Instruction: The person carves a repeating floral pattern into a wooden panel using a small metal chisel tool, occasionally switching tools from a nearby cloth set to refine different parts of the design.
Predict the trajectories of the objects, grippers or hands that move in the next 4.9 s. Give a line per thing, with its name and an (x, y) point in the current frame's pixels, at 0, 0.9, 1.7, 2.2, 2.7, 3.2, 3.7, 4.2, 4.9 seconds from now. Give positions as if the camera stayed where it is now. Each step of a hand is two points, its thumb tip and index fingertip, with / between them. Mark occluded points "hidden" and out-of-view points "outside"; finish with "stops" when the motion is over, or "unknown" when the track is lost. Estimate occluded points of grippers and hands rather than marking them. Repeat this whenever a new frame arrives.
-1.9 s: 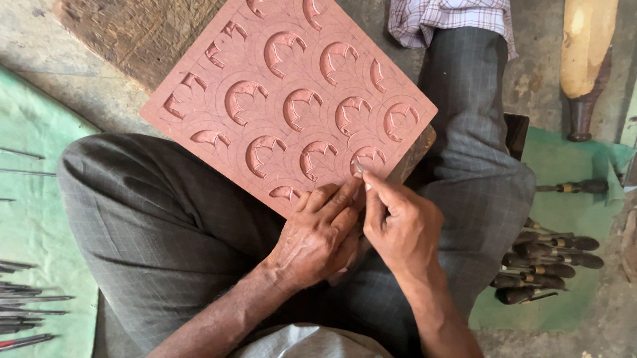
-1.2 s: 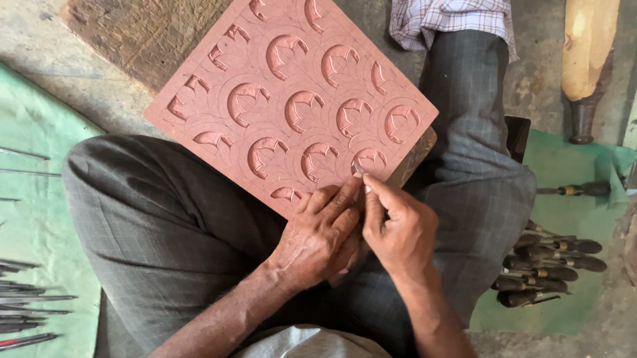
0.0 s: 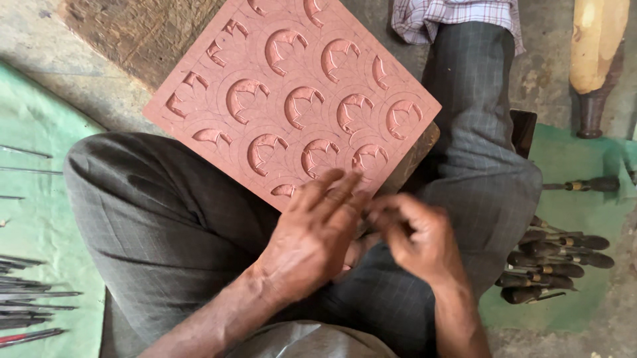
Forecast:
small thin metal chisel: (364, 217) (357, 109) (357, 113) (349, 114) (358, 111) (357, 110) (354, 116) (353, 126) (355, 111)
left hand: (358, 243)/(357, 195) (370, 118)/(351, 108) (369, 122)/(347, 120) (364, 120)/(354, 121) (368, 119)/(350, 113) (369, 116)/(352, 112) (366, 123)/(348, 121) (367, 132)/(349, 135) (368, 118)/(349, 114)
right hand: (384, 216)/(374, 206) (436, 153)/(432, 147) (428, 150)/(427, 149) (426, 150)/(428, 148) (423, 150)/(425, 148) stops

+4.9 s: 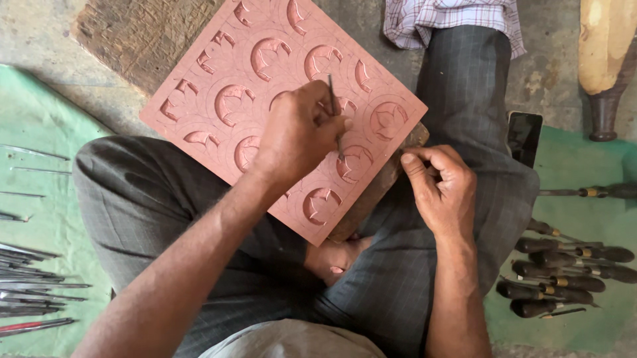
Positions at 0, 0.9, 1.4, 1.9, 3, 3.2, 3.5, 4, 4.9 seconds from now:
small thin metal chisel: (335, 114) (331, 135) (352, 113) (342, 117) (328, 126) (329, 125) (326, 137) (327, 125) (318, 122)
left hand: (348, 121)/(329, 117) (345, 132)/(334, 139) (359, 126)/(345, 113) (350, 126)/(336, 119) (340, 128)/(328, 130) (342, 129)/(329, 133) (343, 135)/(333, 141) (338, 131)/(324, 132) (331, 122)/(317, 127)

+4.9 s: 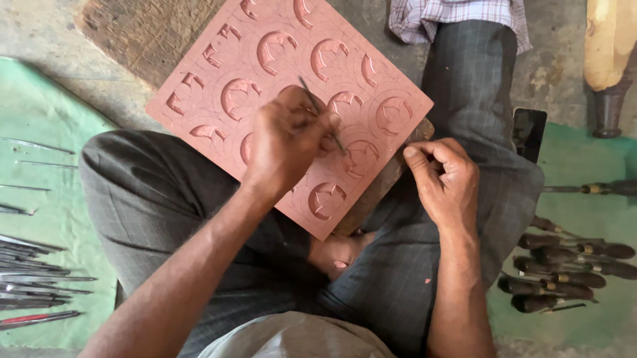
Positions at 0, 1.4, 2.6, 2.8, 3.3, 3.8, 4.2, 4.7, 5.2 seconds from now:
small thin metal chisel: (322, 116) (354, 110) (336, 117) (337, 117) (335, 125) (322, 121) (356, 113) (350, 113) (325, 141)
left hand: (335, 117)/(321, 122) (360, 121)/(348, 110) (346, 120)/(334, 113) (348, 123)/(333, 114) (345, 129)/(332, 128) (338, 124)/(326, 125) (362, 125)/(352, 107) (357, 126)/(348, 115) (339, 136)/(327, 140)

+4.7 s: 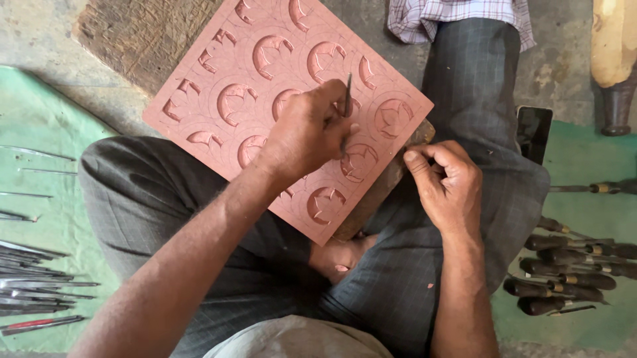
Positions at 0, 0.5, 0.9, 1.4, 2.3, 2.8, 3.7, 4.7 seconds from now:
pink carved wooden panel: (288, 105) (288, 105) (288, 105) (288, 105) (288, 105) (274, 104) (329, 52) (301, 59)
small thin metal chisel: (346, 113) (321, 143) (329, 120) (344, 173) (398, 103) (427, 66) (431, 173) (347, 167)
worn brown wooden work stool: (145, 39) (145, 39) (145, 39) (145, 39) (145, 39) (145, 39) (316, 183) (260, 185)
left hand: (353, 126)/(344, 116) (335, 138)/(323, 142) (342, 122)/(328, 123) (351, 175)/(334, 176) (347, 255)/(351, 250) (270, 164)/(213, 153) (286, 77)/(264, 22) (341, 228)/(343, 187)
right hand: (408, 150)/(414, 149) (407, 149)/(414, 146) (408, 150)/(414, 147) (407, 150)/(412, 146) (359, 270)/(342, 226) (429, 72)/(419, 79) (432, 179)/(421, 179) (354, 177)/(350, 163)

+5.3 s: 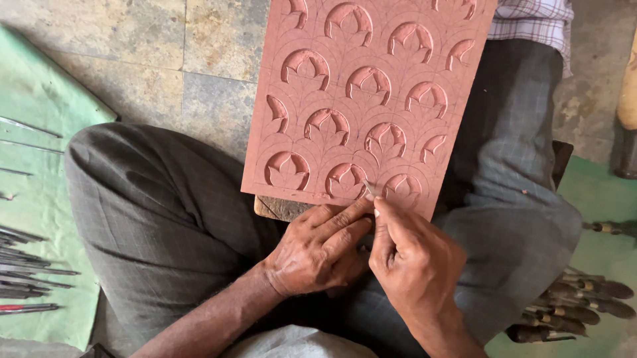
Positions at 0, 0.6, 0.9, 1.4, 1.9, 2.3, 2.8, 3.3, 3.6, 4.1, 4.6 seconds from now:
small thin metal chisel: (378, 200) (376, 194) (376, 198) (369, 195) (411, 195) (385, 200) (371, 198) (365, 193) (379, 196) (366, 195) (367, 196)
left hand: (355, 255)/(370, 216) (351, 243)/(366, 216) (352, 240)/(364, 218) (350, 239)/(362, 214) (374, 260)/(367, 201) (354, 258)/(354, 212) (364, 265)/(370, 212) (355, 254)/(361, 207) (351, 250)/(359, 210) (355, 256)/(362, 207) (354, 255)/(362, 207)
right hand: (381, 208)/(380, 195) (379, 203)/(379, 188) (381, 210)/(382, 200) (374, 203)/(373, 190) (412, 202)/(417, 189) (387, 208)/(388, 196) (383, 212)/(380, 195) (376, 214)/(372, 191) (382, 211)/(384, 195) (379, 213)/(370, 191) (381, 219)/(374, 194)

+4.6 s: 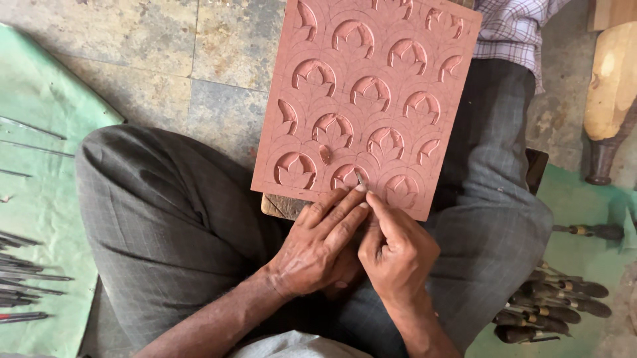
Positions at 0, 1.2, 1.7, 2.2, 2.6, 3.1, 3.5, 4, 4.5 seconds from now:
small thin metal chisel: (366, 192) (363, 187) (365, 191) (379, 193) (373, 213) (366, 236) (392, 150) stops
left hand: (353, 249)/(362, 202) (350, 249)/(360, 201) (351, 245)/(363, 202) (343, 255)/(353, 223) (327, 287)/(340, 250) (351, 264)/(351, 255) (322, 273)/(319, 259) (323, 261)/(321, 248) (323, 261)/(323, 247)
right hand: (379, 212)/(373, 189) (374, 208)/(369, 183) (378, 207)/(372, 189) (382, 207)/(385, 188) (352, 278)/(354, 274) (358, 244)/(359, 227) (406, 134)/(417, 128) (398, 127)/(410, 116) (398, 129)/(408, 123)

